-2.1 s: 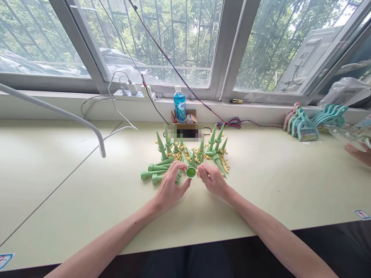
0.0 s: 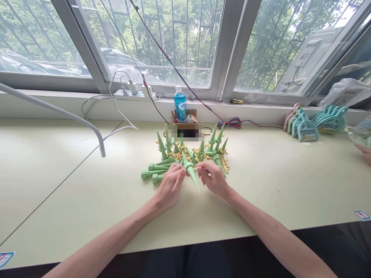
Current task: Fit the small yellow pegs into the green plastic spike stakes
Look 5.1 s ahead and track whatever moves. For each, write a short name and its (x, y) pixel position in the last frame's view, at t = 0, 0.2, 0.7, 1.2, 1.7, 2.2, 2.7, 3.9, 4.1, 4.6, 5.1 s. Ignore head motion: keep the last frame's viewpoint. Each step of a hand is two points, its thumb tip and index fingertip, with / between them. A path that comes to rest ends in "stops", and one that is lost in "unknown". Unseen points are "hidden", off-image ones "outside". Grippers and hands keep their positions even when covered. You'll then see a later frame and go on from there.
left hand: (183, 170)/(189, 181) (190, 174)/(188, 179) (191, 176)/(190, 177) (194, 180)/(194, 168) (186, 174)/(188, 168) (191, 177)/(192, 179) (192, 178)/(197, 166) (194, 178)/(192, 167) (193, 178)/(193, 167) (187, 172)/(188, 179) (187, 172)/(184, 186)
right hand: (198, 167)/(195, 172) (198, 168)/(195, 172) (199, 167)/(199, 176) (199, 167)/(201, 178) (199, 168)/(199, 177) (198, 169)/(196, 175) (198, 168)/(202, 179) (200, 167)/(202, 178) (199, 167)/(204, 179) (201, 166)/(201, 175) (197, 170)/(194, 175)

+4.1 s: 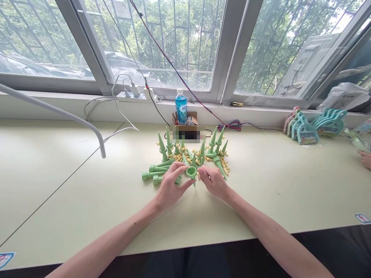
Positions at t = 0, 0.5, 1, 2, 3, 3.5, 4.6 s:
left hand: (194, 179)/(193, 169) (188, 173)/(189, 181) (187, 173)/(184, 188) (195, 181)/(197, 171) (188, 173)/(190, 166) (192, 177)/(188, 177) (184, 170)/(182, 185)
right hand: (200, 169)/(204, 181) (202, 167)/(201, 176) (197, 172)/(194, 177) (198, 168)/(203, 179) (199, 167)/(201, 177) (198, 168)/(199, 176) (199, 170)/(196, 176)

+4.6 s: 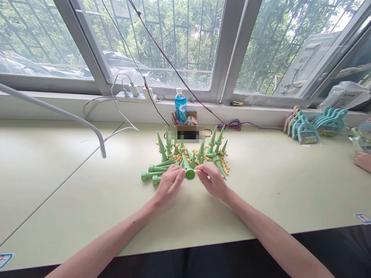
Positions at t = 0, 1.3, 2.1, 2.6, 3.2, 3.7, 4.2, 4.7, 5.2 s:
left hand: (183, 170)/(181, 185) (186, 172)/(186, 167) (190, 175)/(190, 179) (193, 180)/(194, 170) (192, 180)/(189, 167) (186, 173)/(184, 188) (193, 179)/(196, 172) (193, 182)/(196, 165) (185, 171)/(187, 183)
right hand: (198, 170)/(196, 176) (199, 168)/(200, 176) (197, 170)/(197, 178) (199, 169)/(203, 180) (200, 168)/(200, 177) (198, 172)/(193, 176) (198, 170)/(200, 180) (199, 169)/(202, 181) (200, 168)/(198, 174)

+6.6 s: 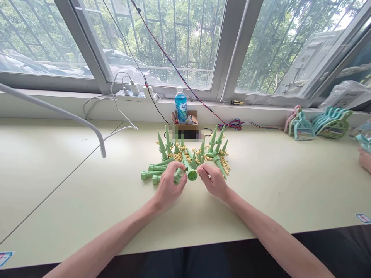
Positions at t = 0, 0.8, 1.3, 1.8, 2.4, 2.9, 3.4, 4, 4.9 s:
left hand: (185, 173)/(185, 172) (194, 180)/(194, 164) (192, 178)/(195, 166) (185, 170)/(185, 178) (192, 177)/(189, 179) (196, 183)/(192, 170) (192, 181)/(193, 174) (185, 169)/(187, 177) (194, 182)/(200, 169)

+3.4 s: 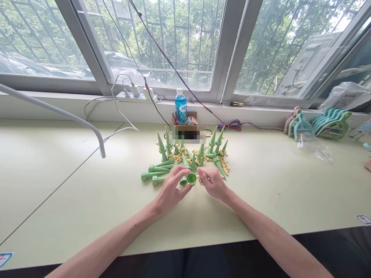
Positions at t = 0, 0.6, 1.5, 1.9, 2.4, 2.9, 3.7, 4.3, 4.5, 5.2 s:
green plastic spike stake: (191, 178) (192, 172) (192, 176) (195, 171) (193, 179) (192, 175) (193, 174) (190, 172) (190, 172) (194, 170)
left hand: (192, 182)/(193, 175) (185, 170)/(187, 178) (194, 183)/(199, 170) (188, 172)/(188, 172) (194, 179)/(188, 180) (195, 182)/(194, 170) (190, 174)/(189, 185) (193, 178)/(194, 173) (195, 183)/(196, 168) (188, 173)/(187, 177)
right hand: (199, 170)/(203, 184) (201, 168)/(204, 180) (200, 169)/(204, 182) (202, 166)/(203, 177) (198, 170)/(196, 175) (200, 169)/(204, 181) (201, 169)/(198, 175) (198, 171)/(197, 177) (199, 170)/(204, 182) (201, 167)/(200, 174)

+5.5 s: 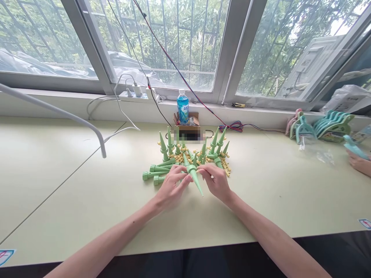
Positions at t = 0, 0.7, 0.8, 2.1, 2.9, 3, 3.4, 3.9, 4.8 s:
green plastic spike stake: (195, 177) (194, 177) (194, 175) (192, 172) (197, 171) (197, 173) (195, 177) (195, 176) (190, 171)
left hand: (191, 175)/(194, 184) (197, 186)/(196, 175) (196, 183)/(197, 174) (196, 180)/(194, 177) (189, 171)/(189, 175) (190, 173)/(190, 183) (194, 178)/(192, 180) (197, 184)/(195, 172) (185, 168)/(192, 184)
right hand: (201, 170)/(197, 173) (202, 170)/(205, 182) (202, 170)/(205, 183) (200, 170)/(202, 180) (205, 166)/(203, 174) (204, 168)/(201, 174) (201, 170)/(199, 175) (203, 168)/(205, 181) (198, 173)/(196, 177)

